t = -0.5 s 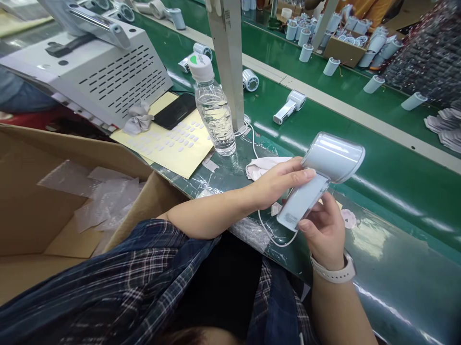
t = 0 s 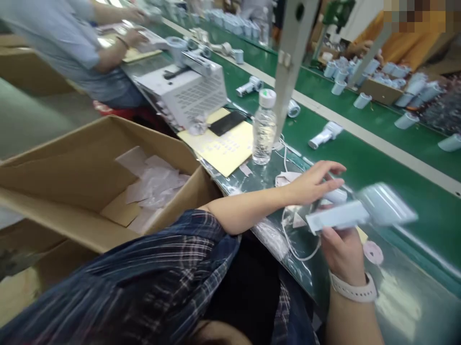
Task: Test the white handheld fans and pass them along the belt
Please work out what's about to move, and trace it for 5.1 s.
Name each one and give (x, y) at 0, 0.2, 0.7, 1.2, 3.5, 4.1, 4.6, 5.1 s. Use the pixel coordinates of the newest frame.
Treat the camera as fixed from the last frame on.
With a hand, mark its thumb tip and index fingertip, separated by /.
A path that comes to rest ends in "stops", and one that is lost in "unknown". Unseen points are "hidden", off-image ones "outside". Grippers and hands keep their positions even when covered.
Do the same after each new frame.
white handheld fan: (364, 211) (377, 215) (341, 210) (331, 213) (300, 202) (299, 205) (327, 210) (286, 205)
clear bubble wrap bag: hidden hidden hidden hidden hidden (202, 199) (265, 202) (266, 193)
left hand: (356, 190)/(352, 180) (295, 225)/(310, 202) (223, 154)/(224, 158) (273, 187)/(265, 184) unknown
right hand: (324, 224)/(325, 209) (337, 220)/(333, 209) (311, 223)/(311, 210) (304, 232)/(301, 212) (298, 212)/(289, 208) (295, 215)/(287, 204) (318, 219)/(317, 208) (284, 225)/(287, 205)

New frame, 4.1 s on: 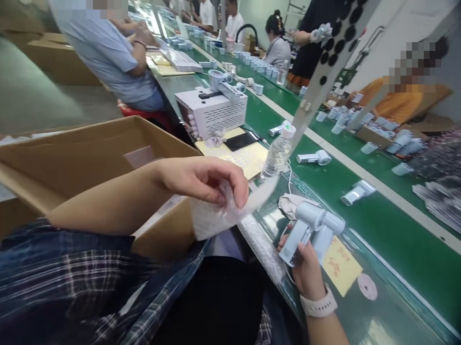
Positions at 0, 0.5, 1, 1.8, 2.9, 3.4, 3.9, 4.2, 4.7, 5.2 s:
white handheld fan: (303, 230) (329, 239) (289, 228) (284, 214) (289, 249) (28, 227) hidden hidden hidden hidden
white handheld fan: (328, 233) (328, 233) (328, 233) (328, 233) (328, 233) (328, 233) (328, 233) (328, 233) (337, 235) (330, 198)
white handheld fan: (358, 193) (358, 193) (358, 193) (358, 193) (358, 193) (358, 193) (358, 193) (358, 193) (402, 235) (356, 208)
clear bubble wrap bag: (227, 209) (268, 221) (271, 213) (278, 197) (286, 252) (18, 218) hidden hidden hidden hidden
left hand: (229, 199)/(235, 190) (279, 208)/(290, 207) unknown
right hand: (298, 239)/(290, 227) (322, 246)/(320, 235) (286, 248)/(290, 228) (283, 247)/(280, 241) (317, 268)/(317, 267) unknown

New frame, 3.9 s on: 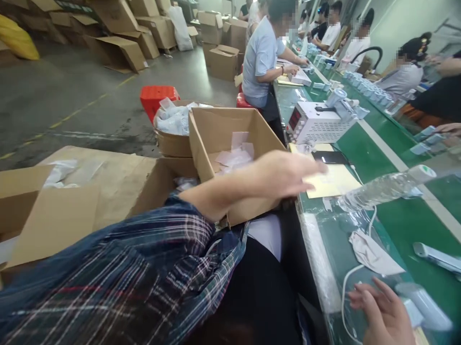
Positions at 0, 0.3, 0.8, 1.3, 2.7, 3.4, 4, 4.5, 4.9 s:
white handheld fan: (421, 307) (421, 307) (425, 331) (436, 280) (444, 263) (459, 274) outside outside outside
white charging cable: (344, 302) (344, 302) (344, 302) (344, 302) (377, 294) (400, 324) (442, 341) stops
left hand: (308, 191)/(317, 178) (395, 306)/(394, 305) (410, 343)/(430, 302) (437, 261)/(447, 293) (444, 233)/(441, 276) (455, 246)/(460, 292) outside outside outside

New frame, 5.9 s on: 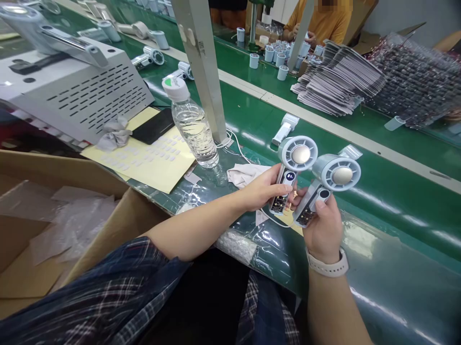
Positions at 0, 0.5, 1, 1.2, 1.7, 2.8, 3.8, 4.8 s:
white handheld fan: (292, 170) (289, 169) (301, 177) (306, 178) (288, 177) (302, 186) (294, 190) (230, 158)
white handheld fan: (328, 186) (325, 185) (337, 191) (344, 196) (330, 195) (335, 198) (342, 207) hidden
left hand: (297, 188)/(292, 178) (294, 189)/(292, 176) (294, 192)/(289, 175) (292, 197)/(294, 176) (291, 181)/(293, 181) (295, 186)/(298, 177) (298, 195)/(302, 177) (245, 148)/(238, 127)
right hand: (315, 197)/(311, 190) (312, 194)/(309, 189) (354, 196)/(325, 187) (353, 204)/(330, 194) (337, 198)/(318, 192) (336, 194)/(330, 183) (318, 207)/(338, 185) (450, 282)/(447, 228)

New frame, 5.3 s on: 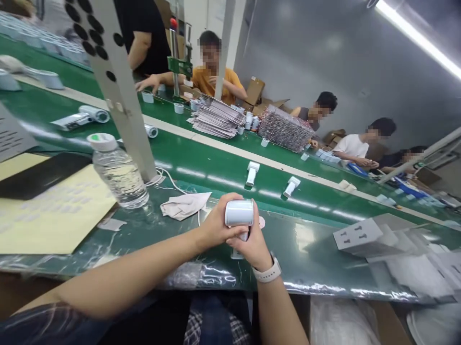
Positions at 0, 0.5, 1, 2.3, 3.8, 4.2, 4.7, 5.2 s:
white handheld fan: (239, 215) (316, 223) (309, 224) stops
white handheld fan: (238, 243) (289, 233) (320, 226) stops
white handheld fan: (291, 187) (291, 187) (281, 177) (191, 180) (191, 181) (194, 182) (196, 185) (197, 181)
white handheld fan: (251, 173) (251, 173) (251, 173) (212, 178) (211, 179) (209, 180) (212, 179) (215, 183)
white charging cable: (200, 217) (200, 217) (200, 217) (210, 244) (200, 243) (201, 243) (201, 241) (209, 231)
left hand: (244, 231)/(238, 201) (238, 229)/(244, 215) (236, 226)/(242, 213) (183, 169)/(213, 184) (190, 180)/(215, 189) (182, 172)/(208, 189) (188, 185)/(214, 194) (203, 183)/(217, 182)
right hand: (227, 240)/(250, 202) (318, 229)/(330, 215) (269, 179)/(274, 177) (224, 222)/(228, 219) (216, 215)/(216, 224) (215, 217)/(213, 225) (221, 212)/(222, 224) (238, 208)/(235, 203)

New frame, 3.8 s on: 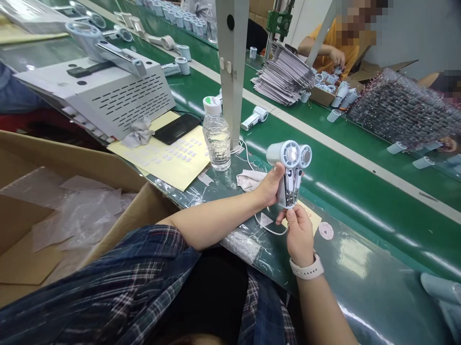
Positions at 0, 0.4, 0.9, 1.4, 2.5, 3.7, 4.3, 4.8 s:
white handheld fan: (286, 170) (282, 167) (293, 176) (293, 171) (318, 187) (312, 185) (311, 183) (300, 184)
white handheld fan: (300, 170) (296, 169) (307, 172) (304, 176) (337, 201) (331, 203) (334, 202) (375, 226)
white charging cable: (267, 228) (268, 230) (269, 228) (277, 220) (282, 224) stops
left hand: (277, 164)/(294, 179) (267, 151)/(285, 175) (278, 172)/(294, 186) (289, 171)/(299, 172) (309, 206)/(304, 187) (307, 197)/(302, 186) (304, 198)/(302, 184) (310, 200)/(305, 188)
right hand: (288, 208)/(284, 216) (288, 210)/(282, 216) (295, 208)/(291, 219) (314, 210)/(309, 201) (321, 211)/(320, 205) (320, 210)/(317, 206) (321, 208)/(319, 206) (335, 216)/(344, 214)

